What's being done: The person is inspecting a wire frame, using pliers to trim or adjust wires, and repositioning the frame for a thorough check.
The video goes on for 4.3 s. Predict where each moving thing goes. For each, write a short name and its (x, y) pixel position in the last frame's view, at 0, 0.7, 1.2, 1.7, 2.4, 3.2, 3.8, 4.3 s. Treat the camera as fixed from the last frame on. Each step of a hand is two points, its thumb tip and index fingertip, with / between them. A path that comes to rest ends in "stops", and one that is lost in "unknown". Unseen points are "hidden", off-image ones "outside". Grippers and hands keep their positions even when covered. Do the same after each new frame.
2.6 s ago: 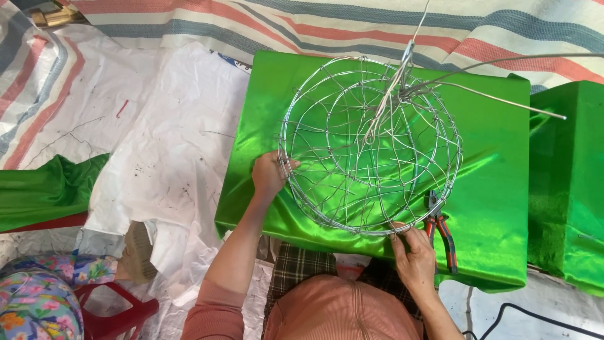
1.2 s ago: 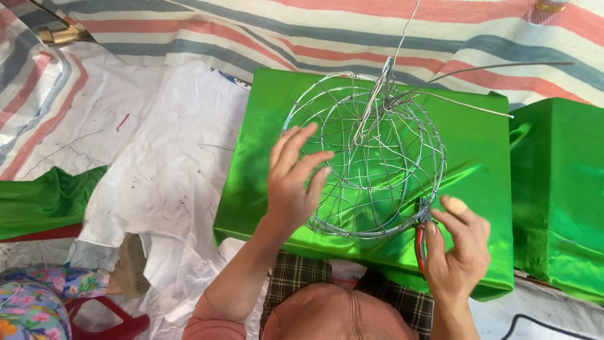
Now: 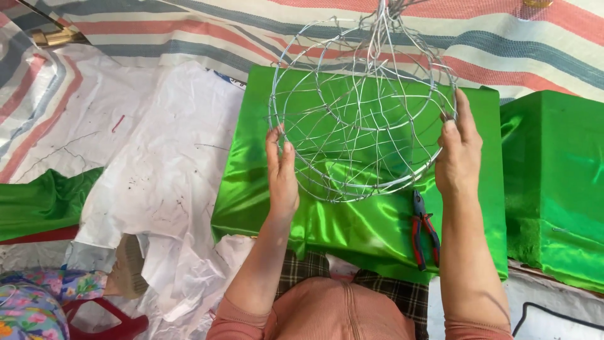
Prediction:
round silver wire frame with hook: (362, 109) (378, 106) (379, 109) (377, 111) (379, 111) (377, 111) (382, 113) (388, 121)
left hand: (286, 142)/(282, 124) (311, 159)/(300, 130) (341, 226)/(335, 192) (340, 246)/(339, 216) (386, 174)/(391, 171) (388, 163)/(391, 161) (391, 167)/(394, 165) (339, 146)/(356, 139)
right hand: (447, 122)/(460, 94) (459, 131)/(479, 82) (454, 127)/(473, 97) (448, 188)/(466, 173) (411, 226)/(423, 204) (370, 196)/(371, 188) (367, 197)/(371, 190) (394, 224)/(412, 197)

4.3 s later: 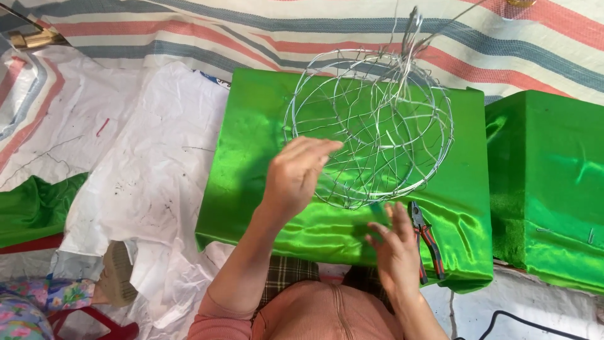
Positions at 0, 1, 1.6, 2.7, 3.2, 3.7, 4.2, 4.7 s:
round silver wire frame with hook: (370, 127) (365, 130) (366, 133) (360, 146) (363, 149) stops
left hand: (322, 153)/(339, 146) (340, 140)/(343, 120) (363, 135)/(360, 127) (335, 152)/(352, 139) (341, 170)/(333, 137) (349, 171)/(339, 136) (347, 170)/(341, 140) (366, 152)/(371, 120)
right hand: (381, 228)/(399, 200) (402, 192)/(412, 177) (413, 156)/(416, 145) (431, 169)/(442, 154) (424, 172)/(436, 156) (421, 173)/(437, 158) (418, 178)/(432, 160) (402, 171)/(405, 159)

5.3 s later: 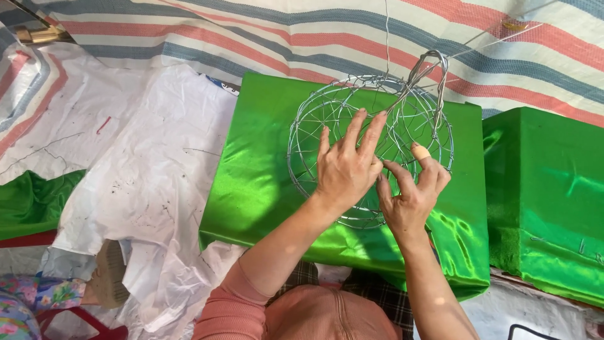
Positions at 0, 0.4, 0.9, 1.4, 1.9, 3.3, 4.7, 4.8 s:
left hand: (369, 155)/(381, 112) (362, 145)/(376, 122) (367, 154)/(371, 146) (367, 150)/(370, 146) (369, 156)/(373, 152) (355, 166)/(356, 118) (279, 167)/(282, 161) (281, 200)/(285, 194)
right hand: (380, 168)/(386, 162) (381, 166)/(383, 160) (385, 156)/(387, 148) (384, 140)/(385, 148) (384, 145)/(384, 152) (393, 170)/(392, 164) (404, 201)/(425, 186) (378, 223)/(380, 218)

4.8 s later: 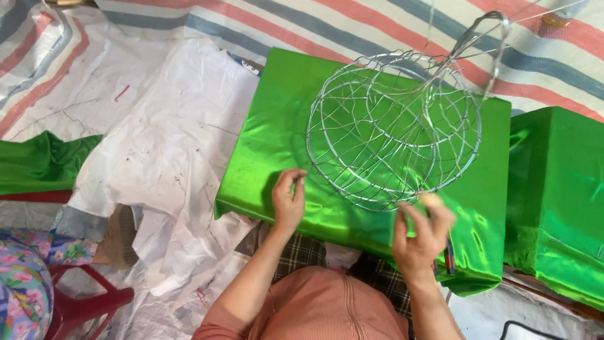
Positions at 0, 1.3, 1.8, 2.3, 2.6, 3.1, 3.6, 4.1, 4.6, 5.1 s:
round silver wire frame with hook: (394, 130) (398, 132) (413, 116) (416, 115) (419, 115) (422, 119) (417, 123) (411, 130) stops
left hand: (302, 178)/(306, 171) (314, 183)/(310, 168) (330, 181)/(324, 155) (344, 181)/(338, 160) (354, 184)/(345, 167) (346, 174)/(346, 175) (345, 183)/(344, 184) (347, 202)/(344, 194) (363, 200)/(360, 195) (365, 194)/(361, 199)
right hand: (400, 209)/(403, 203) (363, 209)/(362, 209) (388, 186)/(380, 190) (399, 183)/(390, 186) (409, 186)/(400, 186) (409, 194)/(398, 194) (418, 197)/(425, 189) (374, 190)/(383, 175) (369, 198)/(384, 182) (367, 194)/(386, 185)

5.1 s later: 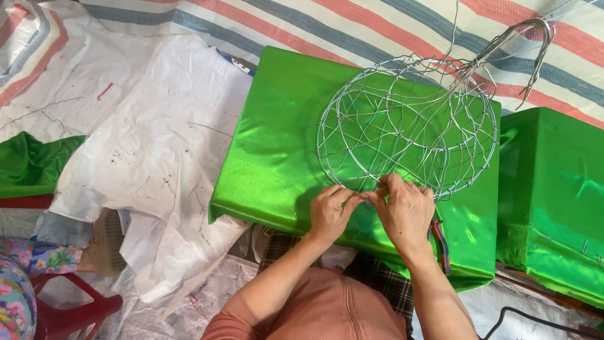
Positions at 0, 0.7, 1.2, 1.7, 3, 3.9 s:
left hand: (363, 195)/(359, 200) (345, 201)/(344, 193) (356, 204)/(353, 194) (359, 203)/(354, 204) (350, 210)/(358, 202) (357, 216)/(356, 191)
right hand: (364, 195)/(383, 186) (365, 194)/(380, 182) (358, 202)/(376, 172) (357, 194)/(375, 186) (383, 218)/(384, 209) (368, 219)/(366, 205)

